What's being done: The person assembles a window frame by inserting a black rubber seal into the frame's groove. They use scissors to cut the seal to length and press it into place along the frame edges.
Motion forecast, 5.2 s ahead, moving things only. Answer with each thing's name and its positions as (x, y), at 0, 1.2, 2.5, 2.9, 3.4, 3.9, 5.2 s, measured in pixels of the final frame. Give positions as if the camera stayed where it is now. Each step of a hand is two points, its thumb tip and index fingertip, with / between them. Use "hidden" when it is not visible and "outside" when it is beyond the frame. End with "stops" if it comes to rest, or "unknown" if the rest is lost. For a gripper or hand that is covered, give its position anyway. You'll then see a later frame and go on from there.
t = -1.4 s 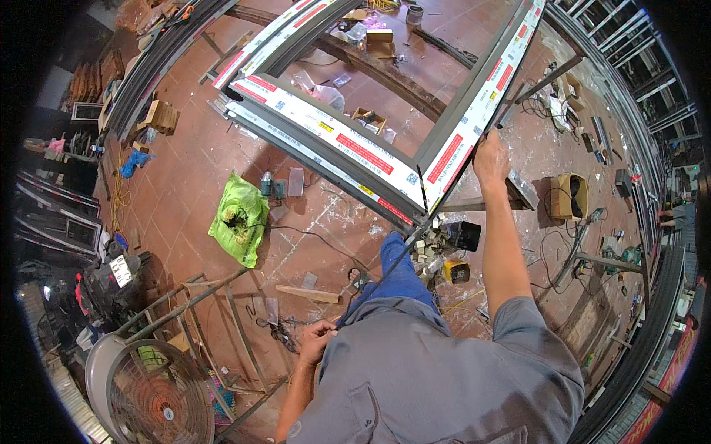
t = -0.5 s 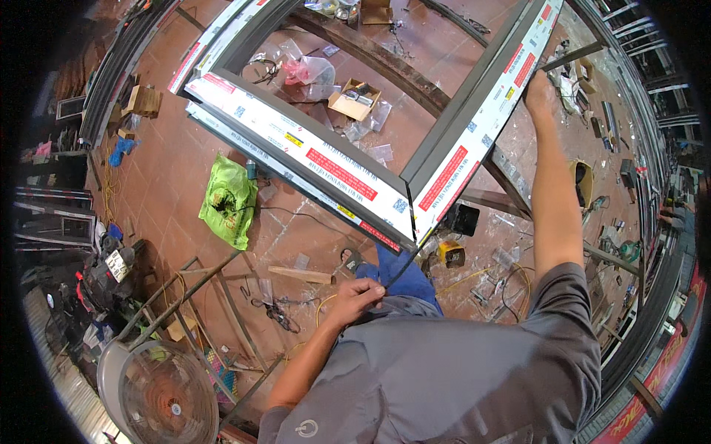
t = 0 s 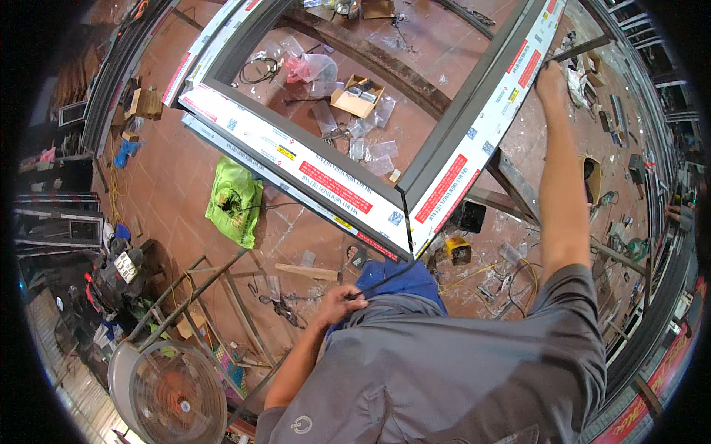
black rubber seal strip: (431, 241) (418, 229) (416, 224) (418, 243) (425, 244) (428, 244) (427, 255)
left hand: (366, 306)/(360, 299) (331, 324)/(332, 323) (325, 326)/(327, 325) (345, 323)/(344, 325) (360, 313)/(361, 318) (358, 313)/(357, 319) (354, 323)/(355, 325)
right hand: (541, 61)/(545, 64) (495, 129)/(499, 129) (525, 76)/(521, 81) (537, 62)/(537, 65) (550, 49)/(544, 53) (538, 54)/(540, 60) (541, 63)/(542, 64)

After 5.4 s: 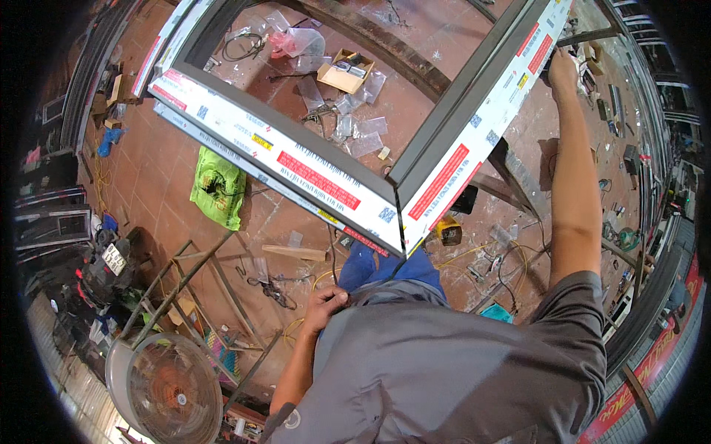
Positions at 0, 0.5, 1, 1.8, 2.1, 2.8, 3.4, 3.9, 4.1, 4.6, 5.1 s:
black rubber seal strip: (417, 246) (406, 261) (408, 253) (398, 285) (405, 305) (402, 212) (391, 226) (381, 243) stops
left hand: (345, 296)/(347, 299) (348, 261)/(349, 274) (338, 250)/(342, 260) (305, 280)/(302, 288) (364, 358)/(353, 349) (250, 255)/(260, 259) (371, 279)/(372, 276) (373, 290)/(373, 285) (363, 279)/(360, 270) outside outside
right hand: (555, 47)/(549, 51) (558, 42)/(551, 45) (441, 228)/(436, 222) (510, 292)/(490, 298) (456, 268)/(446, 280) (406, 319)/(396, 313) (365, 295)/(372, 290) (410, 295)/(418, 282) (439, 301)/(441, 297) (430, 317)/(427, 318) (444, 324)/(442, 324)

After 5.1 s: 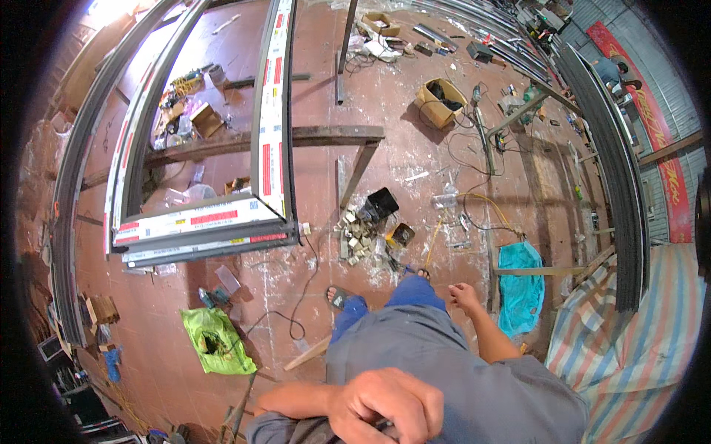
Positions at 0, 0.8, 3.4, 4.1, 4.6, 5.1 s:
black rubber seal strip: (314, 253) (314, 253) (314, 253) (314, 253) (297, 10) outside
left hand: outside (562, 305)/(564, 286) outside (280, 76)/(282, 71) (265, 67)/(268, 68) (261, 58)/(264, 61)
right hand: (448, 286)/(448, 289) (464, 246)/(463, 249) (425, 59)/(425, 62) outside outside outside

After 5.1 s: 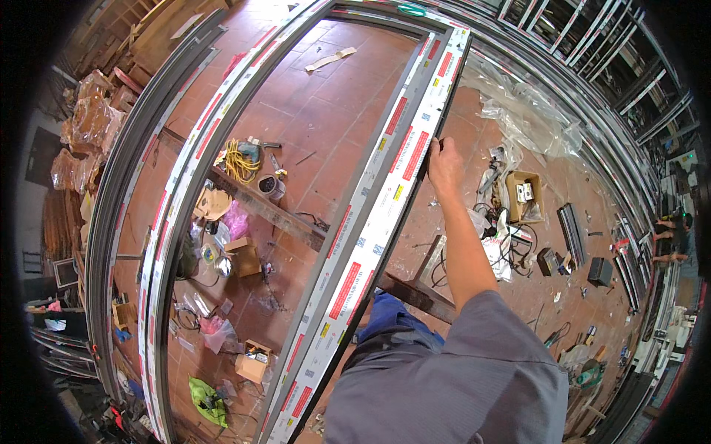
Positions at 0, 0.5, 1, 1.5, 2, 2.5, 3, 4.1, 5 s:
black rubber seal strip: (383, 266) (382, 262) (389, 253) (395, 234) (400, 214) (401, 208) (394, 222) outside outside
left hand: (263, 400)/(270, 393) (265, 396)/(271, 390) (265, 392)/(271, 386) (263, 389)/(269, 384) (265, 387)/(270, 382) (263, 387)/(267, 383) (268, 403)/(271, 399) (304, 410)/(308, 405) outside
right hand: (435, 140)/(440, 149) (438, 140)/(441, 152) (436, 145)/(440, 152) (445, 115)/(451, 120) (459, 86)/(462, 91) (464, 78)/(466, 82) (464, 84)/(465, 82) (335, 369)/(327, 349) (326, 401)/(312, 391)

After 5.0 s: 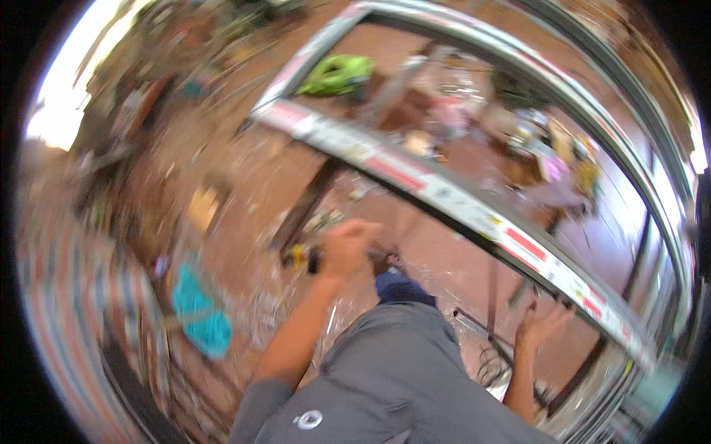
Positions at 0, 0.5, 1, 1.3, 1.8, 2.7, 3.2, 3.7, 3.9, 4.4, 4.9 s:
black rubber seal strip: (483, 242) (460, 227) (447, 219) (447, 220) (444, 225) (296, 172) (265, 173) (271, 164) (269, 159) (262, 153) (265, 151)
left hand: (371, 230)/(371, 232) (273, 145)/(275, 145) (286, 142)/(287, 140) (289, 147)/(288, 148) (285, 152)/(286, 152) (260, 218)/(255, 216) (209, 204)/(209, 206) (205, 166)/(207, 164) (193, 144)/(199, 146) (206, 124)/(210, 127) (213, 123)/(217, 124)
right hand: (527, 297)/(553, 290) (546, 284)/(556, 291) (556, 290)/(554, 298) (557, 289)/(553, 295) (570, 300)/(561, 301) (418, 193)/(411, 192) (422, 189)/(413, 187) (379, 183)/(378, 176) (375, 192)/(374, 184) (325, 172)/(326, 170) (333, 180)/(340, 177)

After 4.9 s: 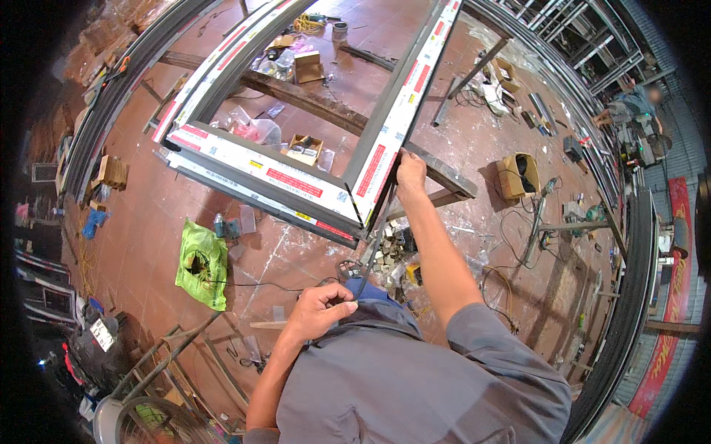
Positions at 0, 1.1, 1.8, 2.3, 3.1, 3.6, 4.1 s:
black rubber seal strip: (384, 216) (372, 226) (368, 230) (366, 238) (368, 242) (365, 239) (362, 246)
left hand: (353, 306)/(349, 303) (345, 300)/(342, 288) (347, 297)/(343, 286) (348, 293)/(344, 284) (347, 282)/(349, 279) (350, 273)/(351, 274) (355, 273)/(357, 275)
right hand: (401, 150)/(393, 150) (396, 158)/(385, 159) (389, 177)/(380, 183) (387, 182)/(381, 188) (385, 201)/(376, 210) (377, 218)/(370, 226) (366, 231)/(363, 241)

